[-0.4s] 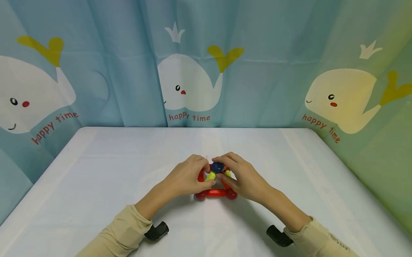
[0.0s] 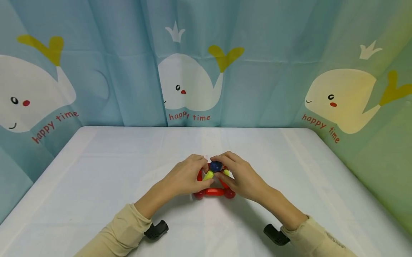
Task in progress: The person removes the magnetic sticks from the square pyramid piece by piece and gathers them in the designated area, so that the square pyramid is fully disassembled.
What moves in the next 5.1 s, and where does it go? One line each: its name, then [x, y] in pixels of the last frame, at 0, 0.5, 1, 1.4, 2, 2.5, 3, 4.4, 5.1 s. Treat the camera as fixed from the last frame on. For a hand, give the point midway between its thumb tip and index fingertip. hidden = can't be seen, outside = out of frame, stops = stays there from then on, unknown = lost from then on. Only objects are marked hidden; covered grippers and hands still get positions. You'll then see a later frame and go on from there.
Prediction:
blue magnetic ball: [216, 166] [213, 165] [214, 166] [215, 166] [226, 159] [226, 164] [227, 166] [219, 169] [237, 156]
red magnetic stick: [224, 183] [222, 182] [222, 183] [223, 184] [225, 175] [225, 179] [224, 181] [217, 181] [217, 181]
square frame of magnetic sticks and red balls: [213, 181] [211, 180] [211, 180] [212, 180] [208, 179] [208, 180] [208, 180] [204, 181] [205, 182]
left hand: [216, 179] [214, 179] [214, 179] [214, 180] [211, 181] [212, 182] [214, 180] [227, 182] [226, 183]
right hand: [221, 169] [219, 169] [220, 169] [220, 169] [230, 162] [233, 166] [234, 168] [226, 171] [246, 157]

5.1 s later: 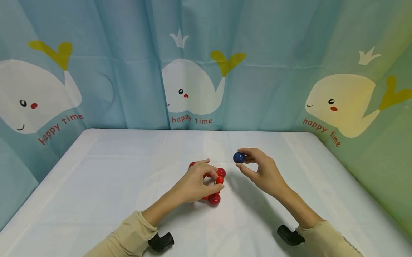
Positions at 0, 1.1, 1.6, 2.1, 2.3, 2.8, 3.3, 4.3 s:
blue magnetic ball: [239, 158] [268, 148] stops
red magnetic stick: [219, 183] [218, 182] [219, 182] [222, 184] [220, 185] [211, 185] [201, 176] [201, 179]
yellow-green magnetic stick: hidden hidden hidden hidden hidden hidden [205, 162] [213, 163]
red magnetic stick: hidden hidden hidden hidden hidden hidden [211, 160] [225, 163]
square frame of magnetic sticks and red balls: [207, 183] [206, 183] [207, 183] [206, 182] [205, 181] [205, 179] [211, 171] [221, 174]
left hand: [227, 185] [226, 185] [227, 184] [230, 186] [228, 187] [219, 187] [210, 180] [205, 178]
right hand: [247, 159] [276, 147] [277, 144] [248, 148] [234, 162] [227, 172] [237, 176] [242, 181]

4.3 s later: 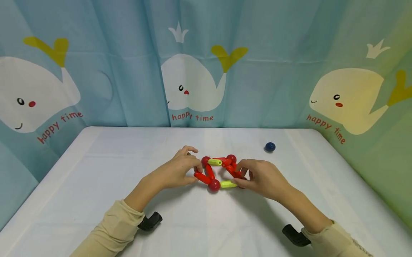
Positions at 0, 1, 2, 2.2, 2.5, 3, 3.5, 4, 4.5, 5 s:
red magnetic stick: [202, 178] [203, 178] [203, 181] [203, 180] [202, 180] [187, 159] [170, 147] [162, 150] stops
left hand: [206, 178] [206, 178] [205, 182] [205, 182] [204, 181] [189, 163] [173, 149] [167, 150] [164, 152] [170, 150]
right hand: [243, 180] [223, 188] [222, 188] [222, 188] [221, 188] [227, 189] stops

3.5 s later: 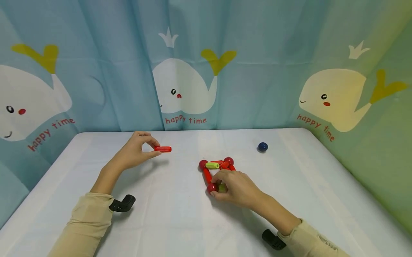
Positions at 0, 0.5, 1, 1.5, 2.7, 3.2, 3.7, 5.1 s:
red magnetic stick: [163, 149] [155, 152] stops
yellow-green magnetic stick: [212, 166] [212, 166] [212, 166] [212, 166] [208, 177] [208, 180] [205, 175] [201, 182]
red magnetic stick: [225, 165] [225, 165] [225, 165] [225, 165] [218, 172] [219, 173] [219, 175] [227, 169]
square frame of magnetic sticks and red balls: [220, 176] [220, 176] [220, 176] [221, 176] [218, 183] [219, 185] [220, 186] [230, 178]
left hand: [167, 152] [161, 153] [158, 155] [164, 153] [219, 179] [223, 181] [215, 177] [206, 184]
right hand: [222, 190] [222, 190] [222, 191] [222, 190] [229, 205] [230, 208] [231, 208] [232, 192]

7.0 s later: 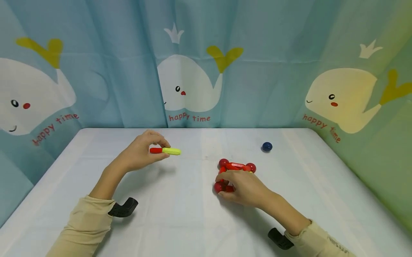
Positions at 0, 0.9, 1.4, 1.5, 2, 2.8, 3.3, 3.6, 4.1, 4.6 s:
yellow-green magnetic stick: [171, 151] [157, 158] stops
red magnetic stick: [232, 168] [232, 168] [232, 168] [232, 168] [232, 168] [226, 170] [220, 173] [215, 176] [213, 178] [211, 177]
square frame of magnetic sticks and red balls: [236, 178] [236, 178] [236, 178] [235, 178] [235, 178] [232, 179] [227, 181] [221, 183] [217, 184] [217, 185]
left hand: [175, 154] [162, 159] [161, 160] [161, 160] [162, 158] [201, 166] [217, 177] [223, 181] [222, 181] [220, 179]
right hand: [228, 190] [227, 190] [228, 189] [228, 189] [228, 189] [228, 195] [228, 202] [227, 208] stops

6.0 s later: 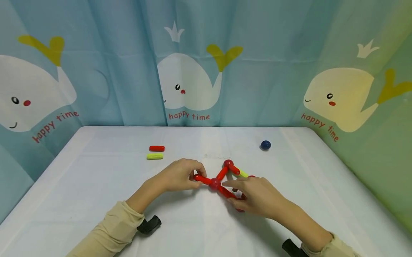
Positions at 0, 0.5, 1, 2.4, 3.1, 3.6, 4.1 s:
red magnetic stick: [203, 179] [202, 179] [203, 180] [160, 158] [155, 164] [155, 164] hidden
square frame of magnetic sticks and red balls: [234, 183] [234, 182] [235, 183] [244, 182] [244, 183] [244, 182] [236, 178]
left hand: [210, 183] [210, 182] [209, 184] [167, 160] [162, 166] [163, 165] [180, 169]
right hand: [234, 195] [223, 186] [224, 186] [233, 183] [233, 183] [233, 183] [228, 185]

